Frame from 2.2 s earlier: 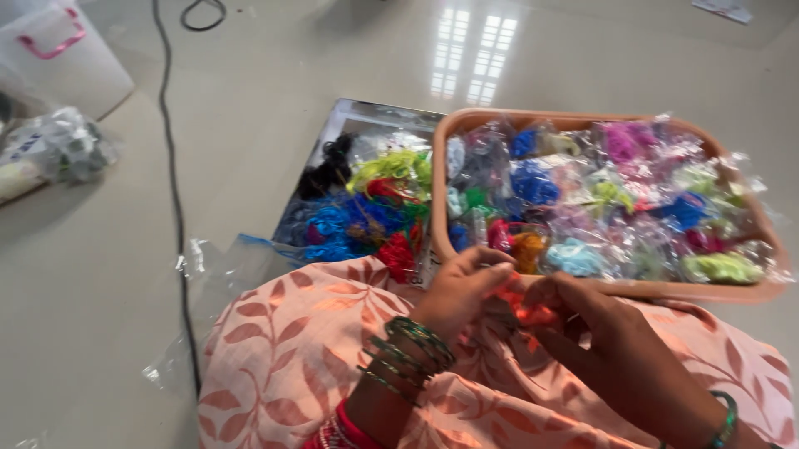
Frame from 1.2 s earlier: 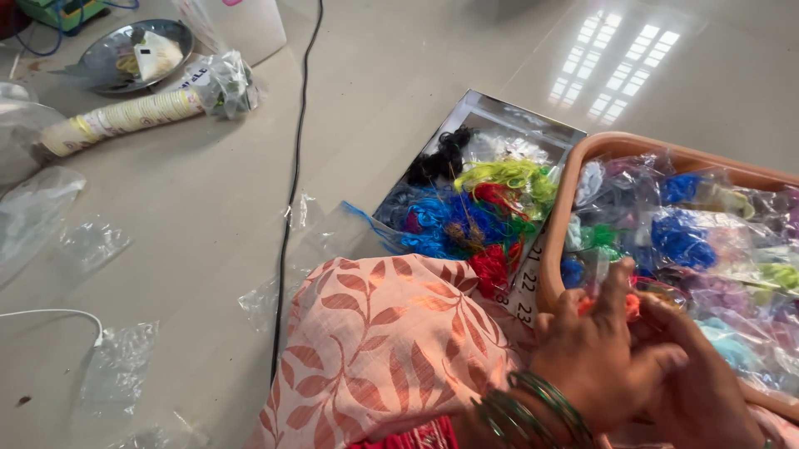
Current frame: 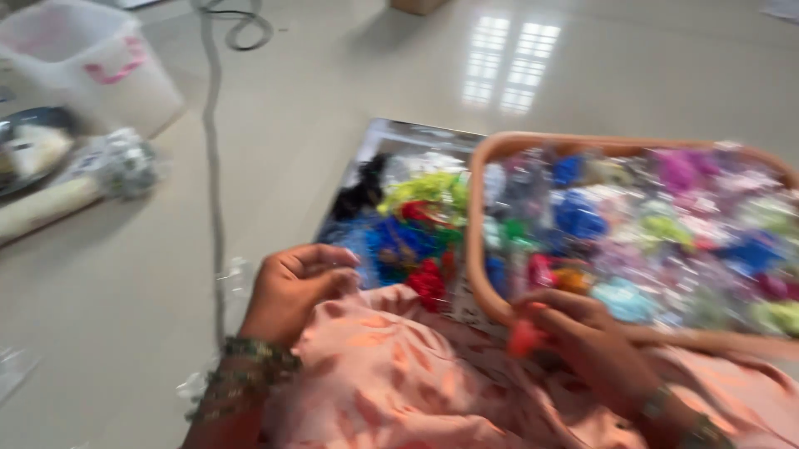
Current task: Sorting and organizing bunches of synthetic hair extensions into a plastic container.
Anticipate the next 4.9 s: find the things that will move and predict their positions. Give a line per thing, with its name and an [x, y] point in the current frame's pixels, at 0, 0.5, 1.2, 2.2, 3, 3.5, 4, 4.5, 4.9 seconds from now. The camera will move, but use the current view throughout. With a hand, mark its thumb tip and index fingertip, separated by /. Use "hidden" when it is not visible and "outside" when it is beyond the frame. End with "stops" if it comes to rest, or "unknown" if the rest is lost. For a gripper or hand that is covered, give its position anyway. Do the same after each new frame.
coral orange fiber bunch: [526, 333] [621, 395] [621, 353] [583, 349] [551, 369] [554, 350] [617, 252] [587, 238] [587, 238]
small clear plastic bag: [358, 272] [576, 335] [569, 363] [569, 364] [561, 388] [566, 363] [623, 257] [594, 235] [594, 235]
peach plastic basket: [643, 237] [643, 237] [643, 237] [643, 237] [643, 237] [643, 237] [643, 237] [643, 245] [660, 237]
left hand: [343, 271]/[349, 262] [504, 298]/[507, 301] [523, 311]/[553, 315] [549, 336]/[564, 321] [554, 353]/[566, 321] [560, 347]/[573, 317] [533, 348]/[528, 316] [489, 307]/[448, 285] [536, 285]/[515, 273]
right hand: [536, 312]/[516, 311] [649, 336]/[585, 348] [630, 346]/[605, 313] [673, 350]/[630, 343] [620, 387]/[565, 356] [583, 388]/[579, 347] [654, 263]/[648, 253] [607, 240]/[640, 216] [593, 342]/[588, 321]

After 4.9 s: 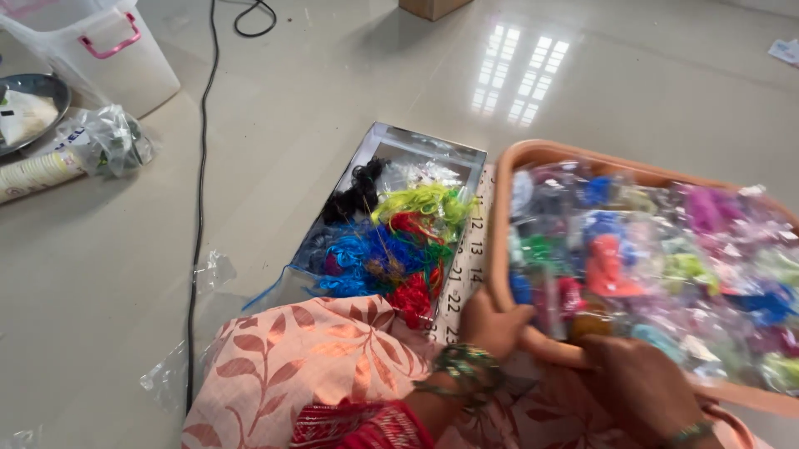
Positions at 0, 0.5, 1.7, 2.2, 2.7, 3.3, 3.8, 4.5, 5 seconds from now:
peach plastic basket: [662, 272] [646, 265] [686, 257] stops
shallow silver box of threads: [393, 218] [393, 218] [418, 226] [428, 218] stops
black fiber bunch: [355, 195] [355, 195] [355, 195] [355, 195] [381, 206] [464, 202] outside outside outside
royal blue fiber bunch: [387, 253] [387, 253] [387, 253] [384, 265] [399, 268] stops
left hand: [532, 309]/[510, 294] [530, 286]/[501, 292] [337, 245]/[341, 243] [343, 247]/[346, 243] [341, 241]/[343, 239] [366, 253]/[366, 236] [612, 398]/[631, 399] outside outside
right hand: [585, 373]/[581, 351] [563, 357]/[582, 321] [459, 301]/[469, 307] [385, 301]/[377, 284] [400, 226]/[395, 208] [497, 159]/[479, 153] outside outside/[721, 409] outside

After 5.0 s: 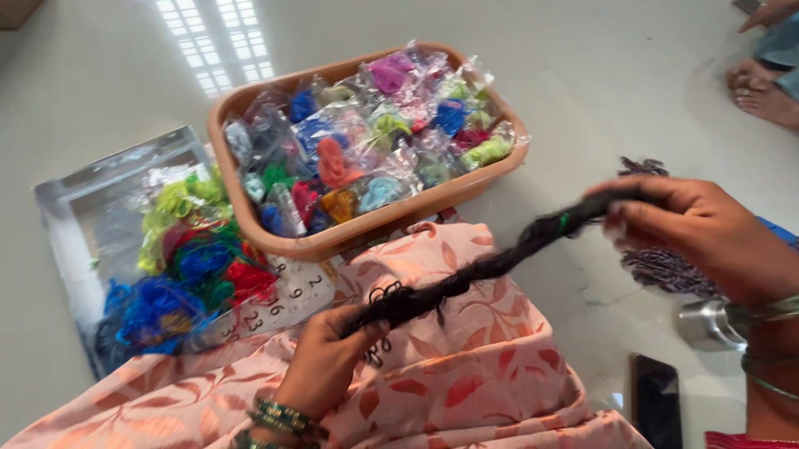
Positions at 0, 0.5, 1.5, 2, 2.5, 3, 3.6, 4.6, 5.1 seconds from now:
black fiber bunch: [487, 266] [401, 297] [441, 277] [412, 285] [420, 266] [434, 261] [418, 288] [405, 290] [396, 305]
left hand: [382, 327]/[388, 329] [359, 324]/[369, 318] [386, 294]/[392, 307] [361, 292]/[370, 307] [350, 317]/[348, 297] [386, 289]/[383, 254] [400, 302]/[411, 318] [395, 292]/[387, 288] [396, 307]/[388, 292]
right hand: [625, 207]/[592, 198] [463, 277]/[452, 263] [528, 240]/[517, 229] [480, 284]/[469, 247] [557, 236]/[554, 217] [491, 267]/[483, 245] [461, 292]/[445, 265] [434, 306]/[416, 293] [417, 317]/[399, 284]

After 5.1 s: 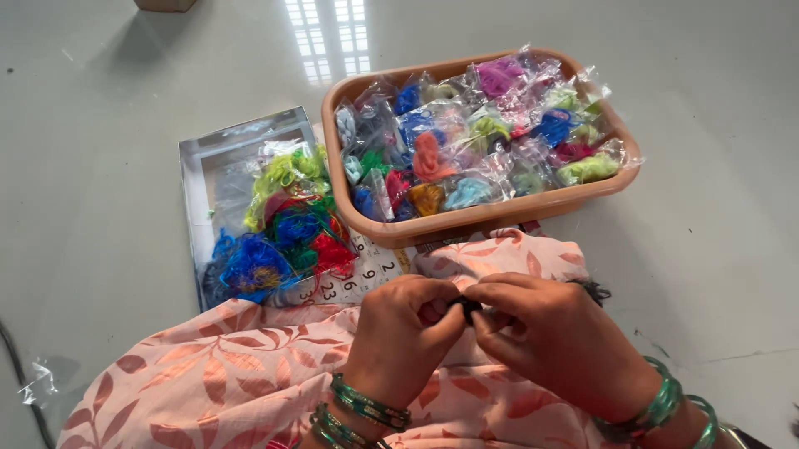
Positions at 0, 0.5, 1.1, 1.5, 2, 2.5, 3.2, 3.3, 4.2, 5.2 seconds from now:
black fiber bunch: [467, 306] [466, 316] [462, 305] [462, 306] [460, 293] [478, 306] [490, 308] [486, 310] [489, 296] [474, 316]
left hand: [459, 308]/[453, 292] [441, 301]/[452, 307] [444, 283]/[451, 289] [444, 284]/[453, 291] [434, 275]/[449, 277] [428, 273]/[444, 275] [438, 277]/[450, 273] [435, 273]/[450, 266] [426, 272]/[440, 270] [452, 281]/[465, 284]
right hand: [480, 322]/[466, 286] [483, 308]/[471, 294] [485, 309]/[470, 289] [480, 312]/[471, 278] [495, 309]/[492, 288] [525, 288]/[510, 299] [548, 285]/[526, 282] [548, 281]/[526, 292] [521, 289]/[521, 268] [488, 308]/[459, 308]

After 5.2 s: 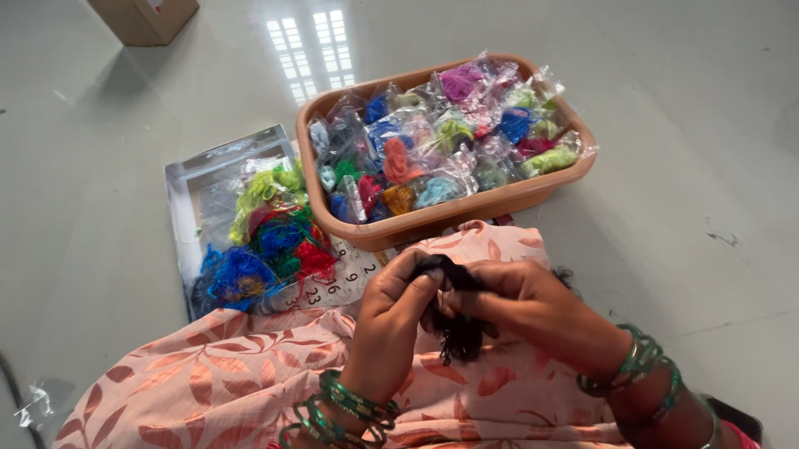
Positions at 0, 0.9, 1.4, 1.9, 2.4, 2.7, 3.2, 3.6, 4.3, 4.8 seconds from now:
black fiber bunch: [456, 306] [463, 327] [467, 278] [496, 278] [470, 257] [515, 273] [521, 221] [439, 146] [246, 190] [258, 215]
left hand: [433, 274]/[446, 276] [386, 255]/[408, 261] [377, 239]/[408, 224] [366, 246]/[387, 250] [375, 232]/[402, 240] [370, 253]/[391, 256] [459, 133]/[481, 151] outside/[440, 25] [199, 44]/[216, 70] [236, 92]/[273, 119]
right hand: [468, 297]/[443, 300] [436, 361]/[418, 270] [537, 300]/[514, 315] [712, 267]/[725, 232] [530, 263]/[517, 216] [627, 259]/[625, 216] [618, 271]/[613, 233] [628, 276]/[627, 243] [512, 258]/[509, 223] [330, 295]/[290, 206]

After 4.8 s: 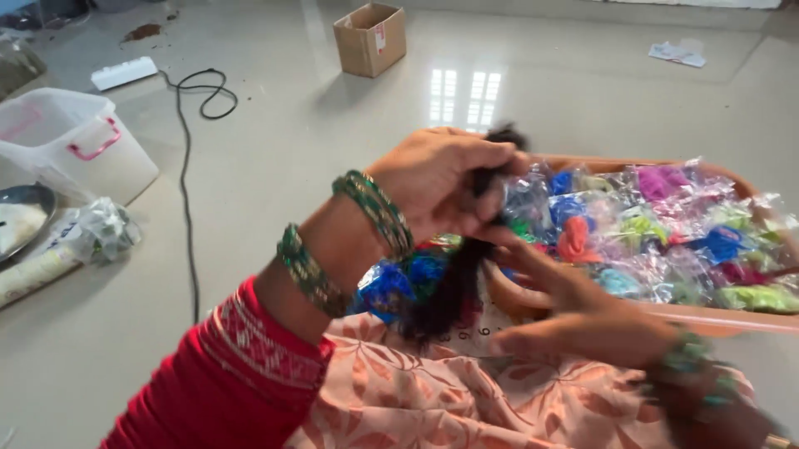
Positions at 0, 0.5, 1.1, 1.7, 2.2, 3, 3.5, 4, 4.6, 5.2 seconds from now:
black fiber bunch: [472, 249] [685, 416] [603, 381] [598, 372] [569, 374] [617, 269] [609, 272] [609, 285] [647, 305] [731, 361]
left hand: [501, 144]/[519, 173] [513, 305]/[528, 311] [504, 304]/[523, 309] [508, 323]/[522, 325] [463, 309]/[471, 309] [442, 299]/[440, 296] [426, 293]/[425, 282] [426, 285]/[433, 279] [594, 368]/[589, 286] [496, 352]/[495, 341]
right hand: [505, 345]/[479, 245] outside [655, 429]/[629, 367] [644, 417]/[648, 323] [625, 398]/[600, 367] [612, 278]/[609, 274] [631, 285]/[629, 278] [629, 297]/[608, 294] [667, 310]/[652, 290] [784, 357]/[777, 343]

